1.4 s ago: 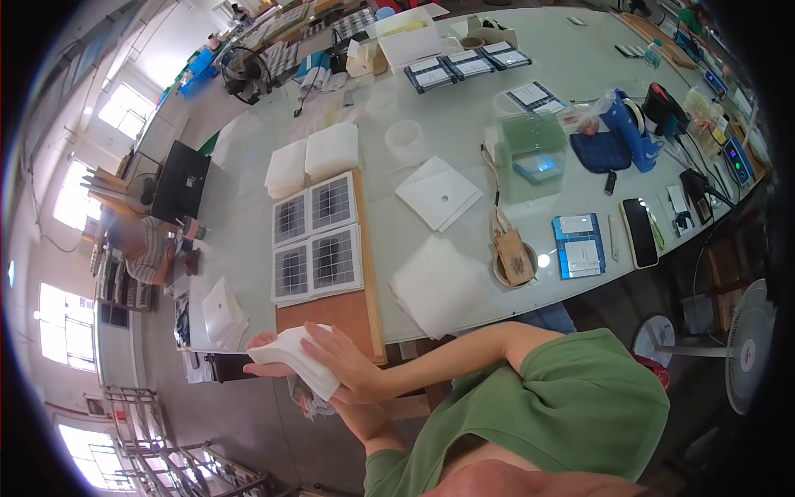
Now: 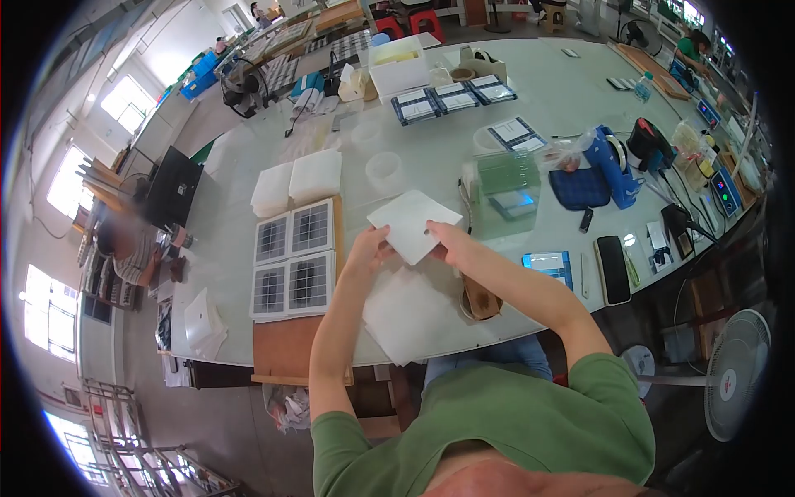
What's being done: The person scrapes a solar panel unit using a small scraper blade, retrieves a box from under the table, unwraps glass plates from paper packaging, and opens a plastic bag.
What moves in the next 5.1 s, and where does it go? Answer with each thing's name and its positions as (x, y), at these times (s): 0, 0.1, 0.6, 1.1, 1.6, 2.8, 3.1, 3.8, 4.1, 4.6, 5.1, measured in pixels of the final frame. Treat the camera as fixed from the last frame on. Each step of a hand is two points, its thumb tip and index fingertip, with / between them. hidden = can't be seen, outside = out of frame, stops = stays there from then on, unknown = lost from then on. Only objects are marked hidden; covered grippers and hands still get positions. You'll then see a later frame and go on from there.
clear plastic bag with reddish contents: (565, 153) (565, 153) (565, 153) (565, 153) (565, 153) (565, 153) (565, 153) (565, 153) (562, 149) (541, 234) (451, 316)
left hand: (388, 226)/(391, 221) (387, 219)/(391, 215) (393, 227)/(370, 211) (431, 311)/(421, 292) (431, 309)/(420, 290) (430, 310)/(420, 290) (431, 310)/(421, 291) (427, 314)/(416, 290) (422, 303)/(410, 280) (481, 285)/(480, 265) (405, 326)/(397, 328)
right hand: (425, 219)/(421, 222) (424, 215)/(421, 219) (572, 193)/(565, 150) unknown

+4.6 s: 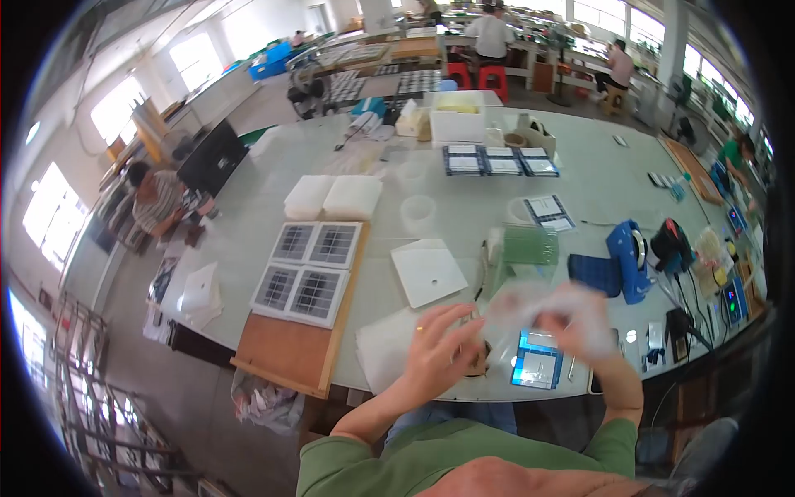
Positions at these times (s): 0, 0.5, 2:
clear plastic bag with reddish contents: (544, 311) (440, 362) (356, 356)
left hand: (477, 342)/(482, 324) (397, 359)/(388, 359) (301, 368)/(330, 346)
right hand: (546, 318)/(541, 313) (483, 360)/(489, 356) (407, 352)/(392, 361)

